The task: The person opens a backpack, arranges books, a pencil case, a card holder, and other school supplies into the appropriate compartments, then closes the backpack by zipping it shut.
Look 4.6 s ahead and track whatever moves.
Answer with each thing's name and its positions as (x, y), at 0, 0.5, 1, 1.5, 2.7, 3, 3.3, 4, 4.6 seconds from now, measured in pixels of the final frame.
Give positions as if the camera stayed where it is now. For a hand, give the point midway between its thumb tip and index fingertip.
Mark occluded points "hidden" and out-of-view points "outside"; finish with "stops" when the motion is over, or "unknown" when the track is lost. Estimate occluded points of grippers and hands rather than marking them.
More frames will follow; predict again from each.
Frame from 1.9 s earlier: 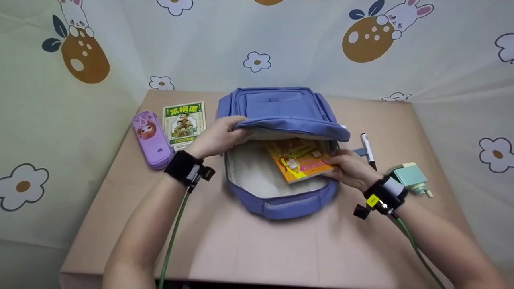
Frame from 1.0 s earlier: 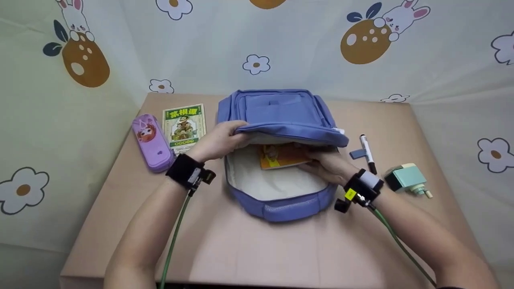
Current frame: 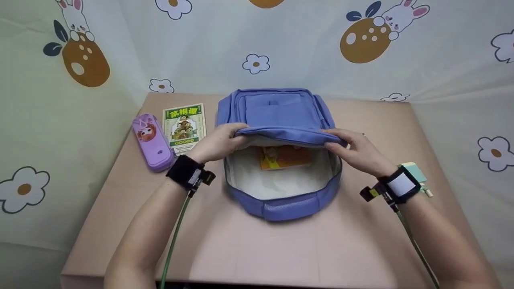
green and cream illustrated book: (184, 128) (184, 128) (184, 128) (185, 126) (202, 131) (202, 131) (203, 129) (205, 96) (296, 208)
left hand: (249, 141) (247, 143) (239, 130) (199, 143) (193, 147) (190, 149) (183, 144) (177, 110) (258, 191)
right hand: (320, 140) (322, 145) (320, 146) (324, 149) (324, 152) (322, 152) (322, 152) (323, 147) (325, 138)

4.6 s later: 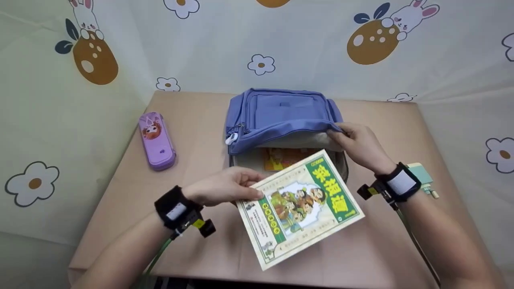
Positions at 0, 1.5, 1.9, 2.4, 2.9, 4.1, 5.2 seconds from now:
green and cream illustrated book: (299, 209) (286, 161) (287, 158) (289, 164) (289, 164) hidden hidden
left hand: (262, 191) (264, 170) (267, 165) (265, 168) (259, 155) (255, 196) (222, 146)
right hand: (329, 139) (327, 140) (326, 142) (327, 148) (323, 154) (311, 196) (309, 199)

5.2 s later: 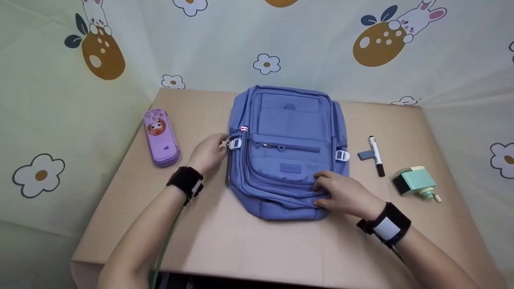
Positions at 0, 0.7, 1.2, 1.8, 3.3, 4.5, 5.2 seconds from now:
left hand: (226, 144) (226, 146) (225, 146) (225, 150) (222, 166) (221, 184) (226, 192)
right hand: (312, 199) (299, 177) (246, 152) (240, 155) (255, 189) (280, 198) (286, 187)

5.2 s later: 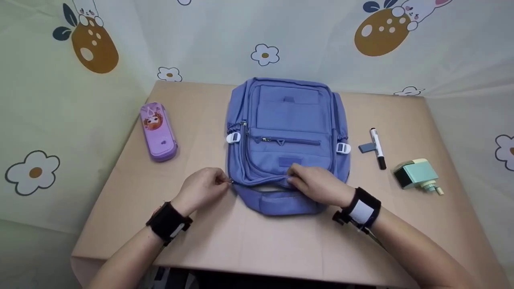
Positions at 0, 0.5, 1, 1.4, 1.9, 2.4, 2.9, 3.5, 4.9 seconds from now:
left hand: (225, 187) (242, 196) (240, 196) (242, 197) (261, 203) (267, 204) (265, 205) (286, 207) (273, 182)
right hand: (285, 182) (285, 186) (306, 194) (304, 187) (303, 187) (312, 192) (328, 188) (325, 183) (289, 206)

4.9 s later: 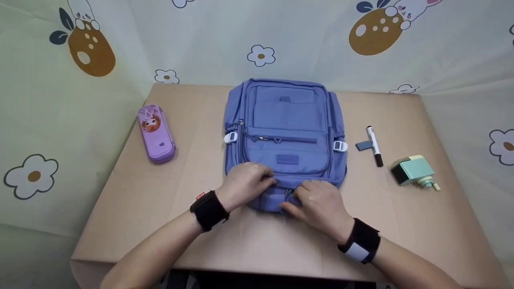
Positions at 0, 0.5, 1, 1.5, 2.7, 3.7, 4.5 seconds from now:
left hand: (271, 181) (272, 183) (272, 185) (291, 191) (294, 190) (314, 185) (311, 186)
right hand: (287, 205) (295, 196) (322, 198) (320, 200) (342, 194) (342, 189) (348, 173)

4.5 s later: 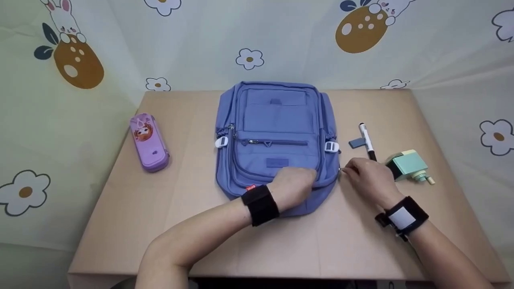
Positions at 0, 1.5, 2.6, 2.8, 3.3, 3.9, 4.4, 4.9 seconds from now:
left hand: (305, 187) (311, 183) (289, 169) (251, 144) (224, 129) (225, 129) (223, 128) (224, 133)
right hand: (342, 172) (336, 140) (316, 147) (309, 145) (263, 136) (237, 127) stops

